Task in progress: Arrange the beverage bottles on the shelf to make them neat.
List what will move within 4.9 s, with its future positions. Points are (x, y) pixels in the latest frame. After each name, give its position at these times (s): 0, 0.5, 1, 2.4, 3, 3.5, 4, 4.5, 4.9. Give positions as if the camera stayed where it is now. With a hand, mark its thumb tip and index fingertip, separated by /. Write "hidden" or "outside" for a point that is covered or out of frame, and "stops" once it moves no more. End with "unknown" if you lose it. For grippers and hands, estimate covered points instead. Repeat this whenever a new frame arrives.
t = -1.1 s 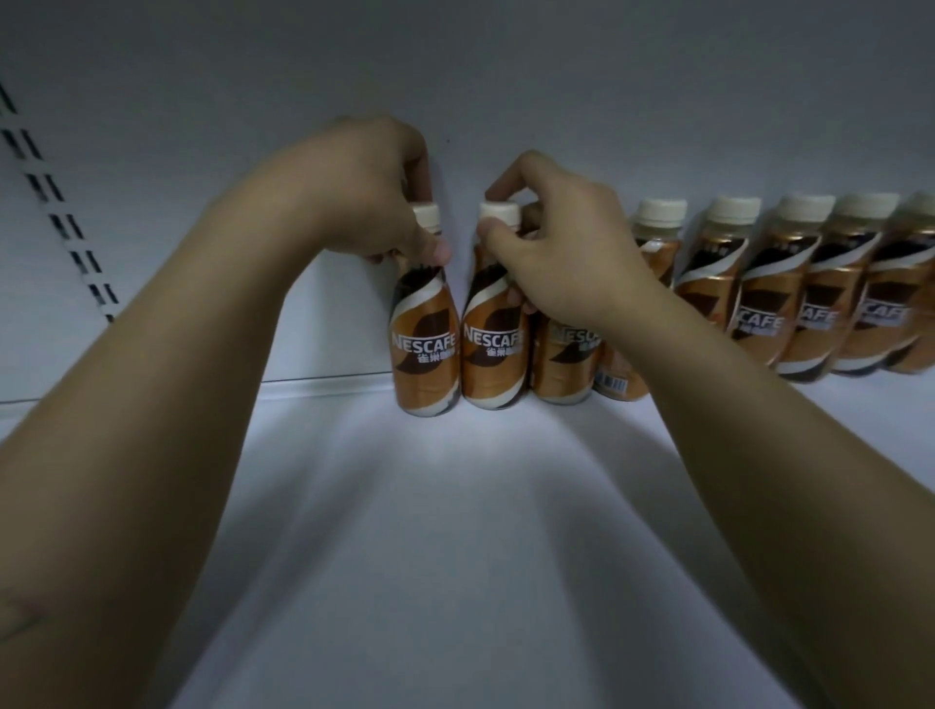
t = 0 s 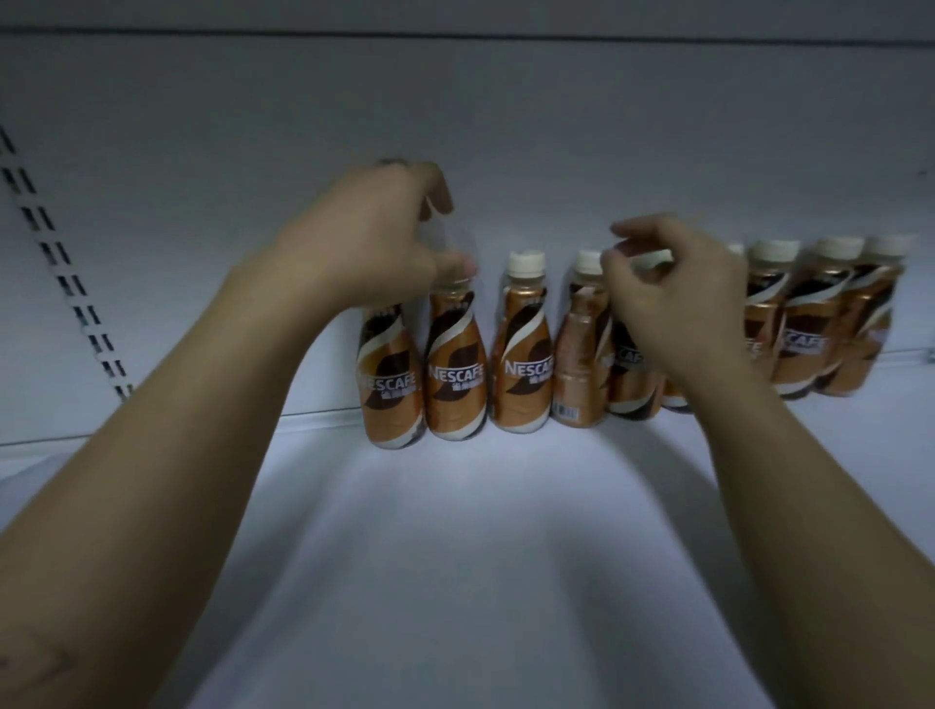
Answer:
Nescafe coffee bottle: (523, 351) (530, 351) (527, 351) (526, 352) (551, 313) stops
Nescafe coffee bottle: (633, 363) (633, 363) (633, 363) (633, 363) (633, 363) (679, 330) (668, 337) (655, 345) (659, 287)
Nescafe coffee bottle: (678, 383) (678, 383) (678, 383) (678, 383) (678, 383) (742, 319) (722, 329) (707, 335) (704, 351)
left hand: (482, 259)/(457, 204) (566, 278)/(546, 246) (559, 281)/(549, 250) (547, 291)/(547, 253) (677, 277)/(686, 214) (696, 284)/(675, 245) (698, 277)/(660, 246) (691, 282)/(658, 246) (747, 258)/(716, 216)
right hand: (610, 244)/(614, 216) (586, 284)/(611, 225) (595, 268)/(600, 231) (581, 297)/(589, 234) (719, 222)/(734, 190) (708, 271)/(737, 216) (698, 272)/(721, 254) (697, 275)/(721, 254) (765, 211)/(779, 197)

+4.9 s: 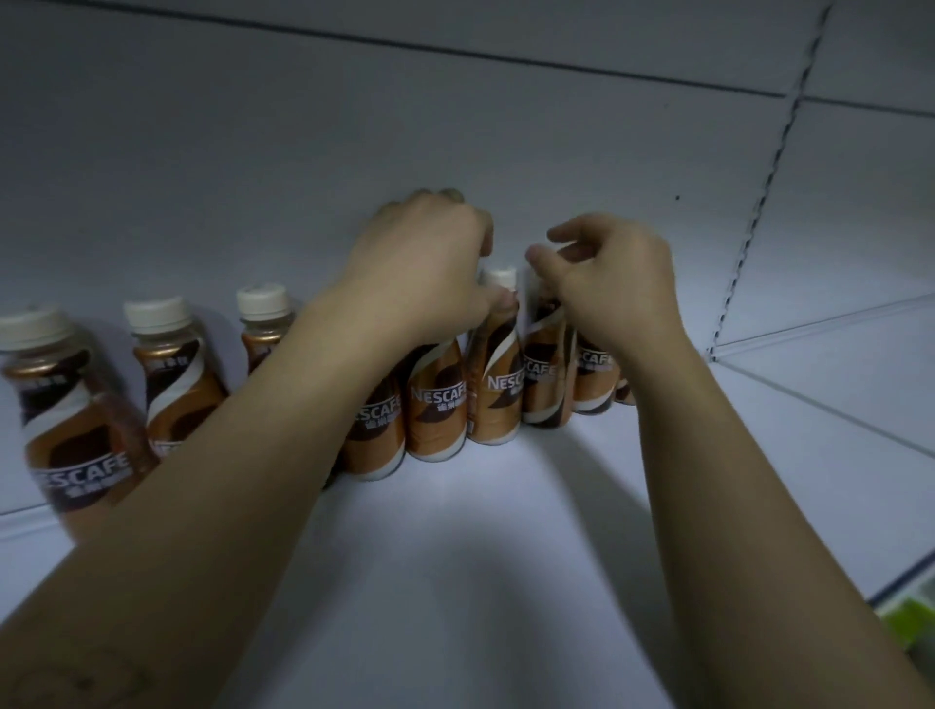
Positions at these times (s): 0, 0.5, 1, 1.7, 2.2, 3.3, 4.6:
Nescafe coffee bottle: (625, 389) (625, 389) (625, 389) (625, 389) (625, 389) (625, 389) (644, 338)
left hand: (515, 289)/(488, 244) (571, 282)/(585, 238) (610, 299)/(594, 264) (596, 289)/(558, 263) (575, 295)/(558, 255) (635, 286)/(617, 232) (611, 282)/(610, 248)
right hand: (529, 240)/(547, 223) (591, 273)/(626, 245) (593, 291)/(619, 270) (585, 305)/(603, 297) (578, 308)/(609, 278) (646, 286)/(685, 279) (650, 335)/(637, 313)

